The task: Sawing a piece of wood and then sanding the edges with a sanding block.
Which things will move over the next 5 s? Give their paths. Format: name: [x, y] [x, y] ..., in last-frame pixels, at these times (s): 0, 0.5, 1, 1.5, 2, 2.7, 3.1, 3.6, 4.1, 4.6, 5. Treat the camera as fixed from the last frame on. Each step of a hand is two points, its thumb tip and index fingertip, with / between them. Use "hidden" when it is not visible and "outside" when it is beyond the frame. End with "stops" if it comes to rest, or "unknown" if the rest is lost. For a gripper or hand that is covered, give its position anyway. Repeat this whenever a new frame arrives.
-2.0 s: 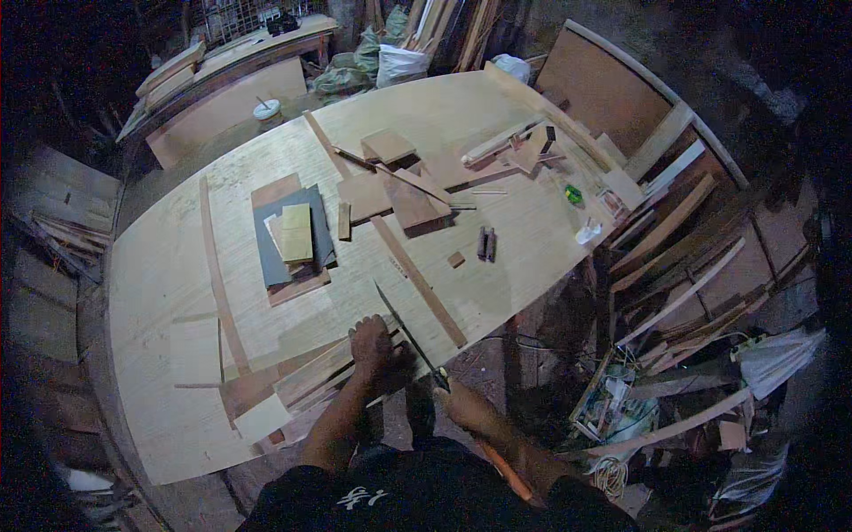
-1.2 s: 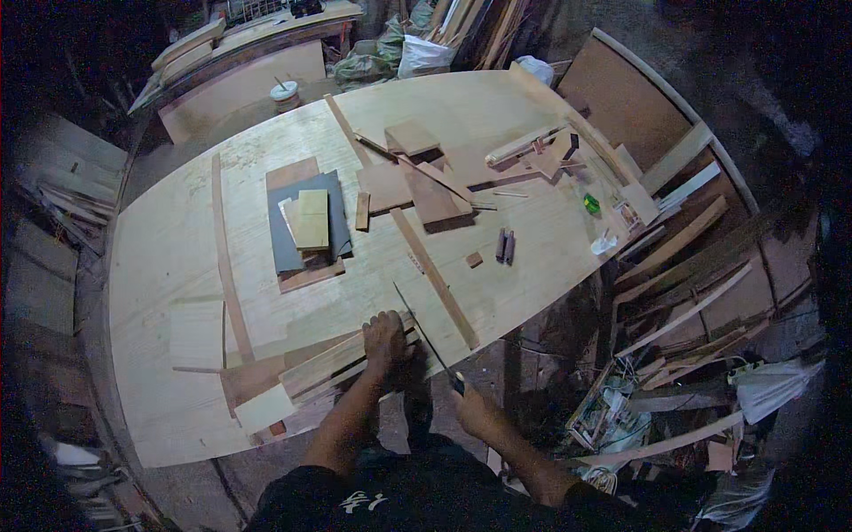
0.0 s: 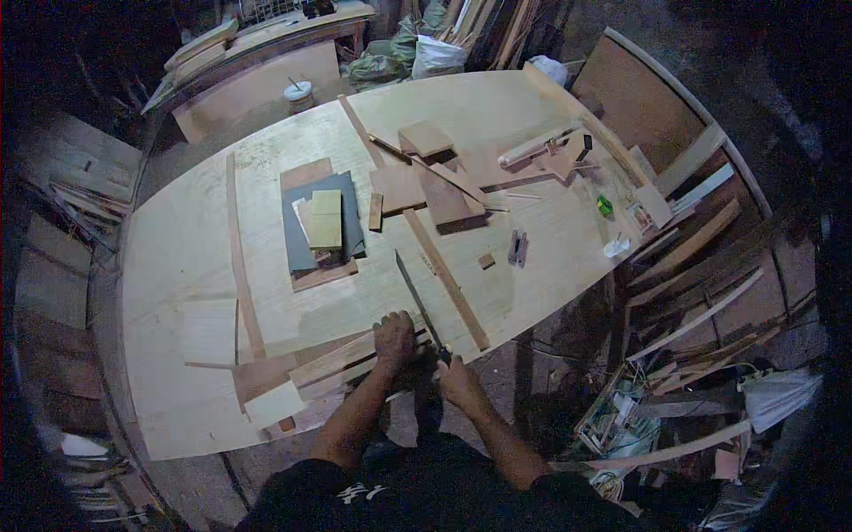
hand saw with orange handle: [445, 354] [458, 377] [446, 358] [462, 376] [460, 371] [465, 382] [457, 379] [452, 364] [450, 358] [454, 371] [445, 348]
left hand: [409, 329]/[403, 326] [411, 341]/[393, 323] [416, 340]/[401, 323] [415, 339]/[391, 308] [400, 316]/[388, 330] [386, 321]/[380, 336] [388, 322]/[381, 334] [389, 318]/[382, 330] stops
right hand: [438, 371]/[452, 362] [449, 382]/[462, 384] [444, 380]/[456, 372] [459, 399]/[468, 379] [460, 399]/[469, 377] [468, 404]/[483, 388] [463, 403]/[478, 393] [455, 388]/[464, 369] [461, 385]/[470, 373] [470, 395]/[475, 379] [456, 368]/[467, 355]

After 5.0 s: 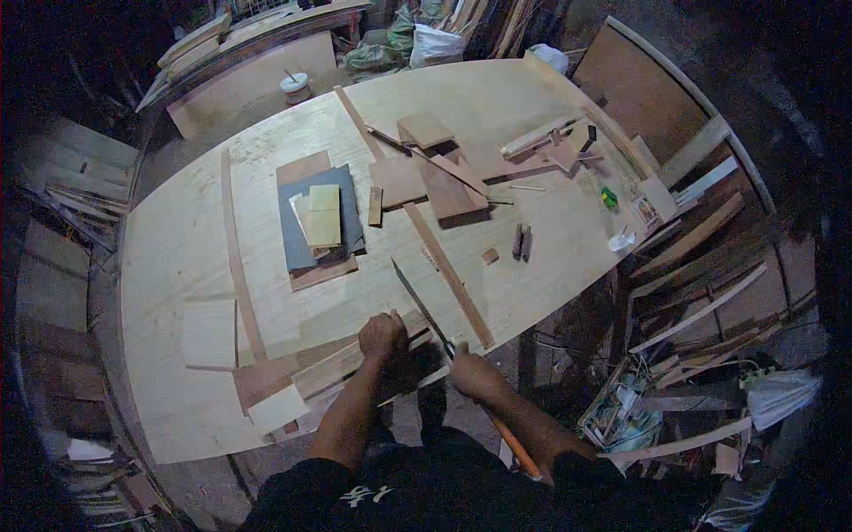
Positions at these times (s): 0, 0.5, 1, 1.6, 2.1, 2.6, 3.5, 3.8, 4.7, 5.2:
hand saw with orange handle: [450, 348] [455, 362] [457, 363] [448, 346] [445, 355] [457, 360] [461, 366] [488, 402] [473, 392] [489, 391]
left hand: [396, 314]/[391, 331] [392, 315]/[384, 328] [386, 312]/[380, 328] [393, 314]/[386, 327] [391, 312]/[386, 327] [392, 312]/[385, 323] [384, 310]/[377, 322] [403, 322]/[391, 332] [428, 335]/[401, 342] [428, 333]/[399, 340]
right hand: [462, 369]/[473, 356] [464, 383]/[469, 366] [470, 384]/[480, 372] [457, 367]/[464, 362] [452, 374]/[465, 364] [469, 377]/[478, 364] [465, 386]/[476, 372] [482, 412]/[491, 393] [469, 405]/[484, 407] [479, 399]/[491, 405]

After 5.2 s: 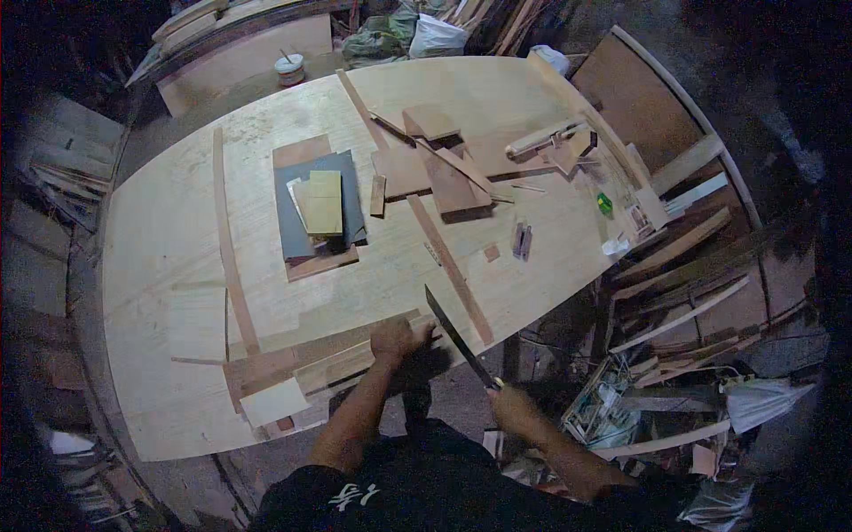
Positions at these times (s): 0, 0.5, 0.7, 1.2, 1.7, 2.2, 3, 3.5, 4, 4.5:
hand saw with orange handle: [493, 387] [475, 367] [489, 379] [469, 358] [476, 367] [466, 360] [467, 348] [480, 369] [463, 344] [474, 368]
right hand: [484, 395]/[494, 401] [473, 375]/[484, 382] [473, 387]/[484, 393] [466, 367]/[477, 373] [466, 376]/[475, 378] [459, 368]/[470, 371] [465, 369]/[468, 361] [465, 372]/[478, 374] [460, 359]/[470, 359] [461, 371]/[470, 373]

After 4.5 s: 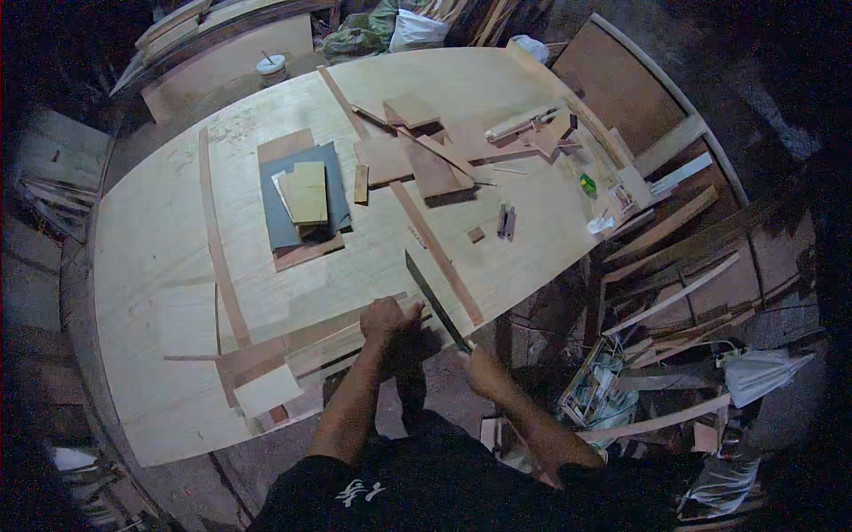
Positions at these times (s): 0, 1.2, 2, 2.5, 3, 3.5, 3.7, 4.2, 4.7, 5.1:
hand saw with orange handle: [467, 348] [450, 330] [473, 355] [465, 359] [477, 363] [472, 358] [471, 355] [473, 347] [485, 358] [460, 339]
left hand: [423, 306]/[393, 313] [429, 317]/[413, 296] [437, 344]/[421, 298] [437, 337]/[416, 301] [435, 334]/[413, 305] [417, 320]/[414, 304] [414, 322]/[410, 305] [424, 327]/[409, 300] [404, 312]/[398, 304] [413, 310]/[407, 307]
right hand: [455, 352]/[464, 354] [448, 341]/[461, 344] [467, 370]/[478, 368] [462, 375]/[469, 372] [467, 377]/[476, 374] [464, 367]/[468, 361] [465, 367]/[471, 364] [467, 369]/[474, 367] [475, 365]/[481, 363] [457, 351]/[462, 351]

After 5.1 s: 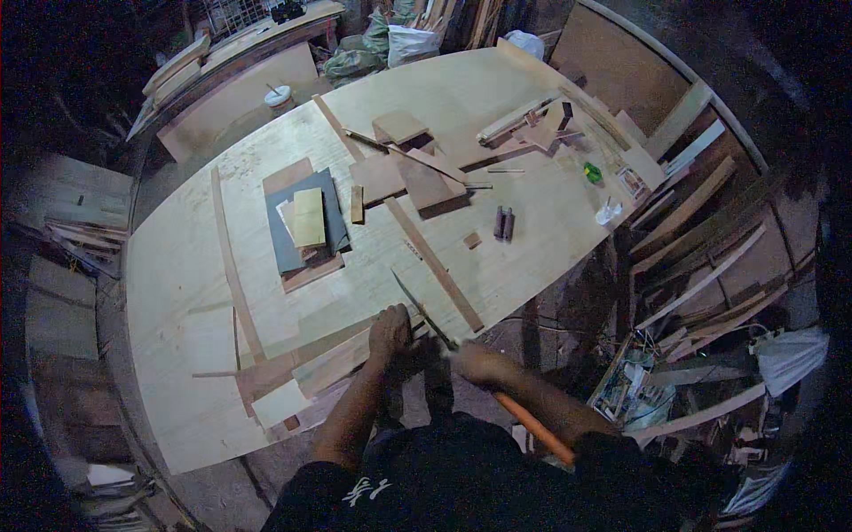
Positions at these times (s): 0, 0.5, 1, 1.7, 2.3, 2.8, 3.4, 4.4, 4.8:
hand saw with orange handle: [453, 347] [457, 354] [448, 341] [451, 353] [444, 350] [441, 337] [442, 340] [435, 334] [433, 324]
right hand: [449, 359]/[457, 359] [449, 356]/[460, 355] [450, 356]/[460, 357] [443, 366]/[459, 363] [444, 357]/[458, 356] [436, 354]/[450, 350] [433, 357]/[449, 347] [433, 344]/[450, 344] [431, 340]/[441, 339]

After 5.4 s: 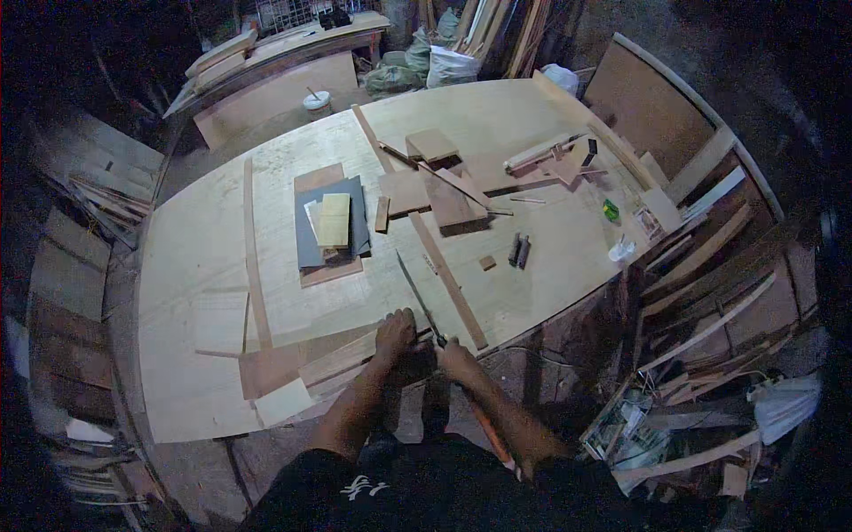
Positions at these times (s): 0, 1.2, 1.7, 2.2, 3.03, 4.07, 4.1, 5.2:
hand saw with orange handle: [442, 340] [445, 352] [452, 354] [442, 338] [449, 357] [449, 351] [451, 349] [478, 373]
right hand: [436, 355]/[453, 355] [438, 359]/[455, 361] [440, 364]/[456, 358] [434, 350]/[450, 351] [438, 372]/[456, 366] [440, 361]/[458, 359] [441, 360]/[459, 358] [474, 382]/[485, 379]

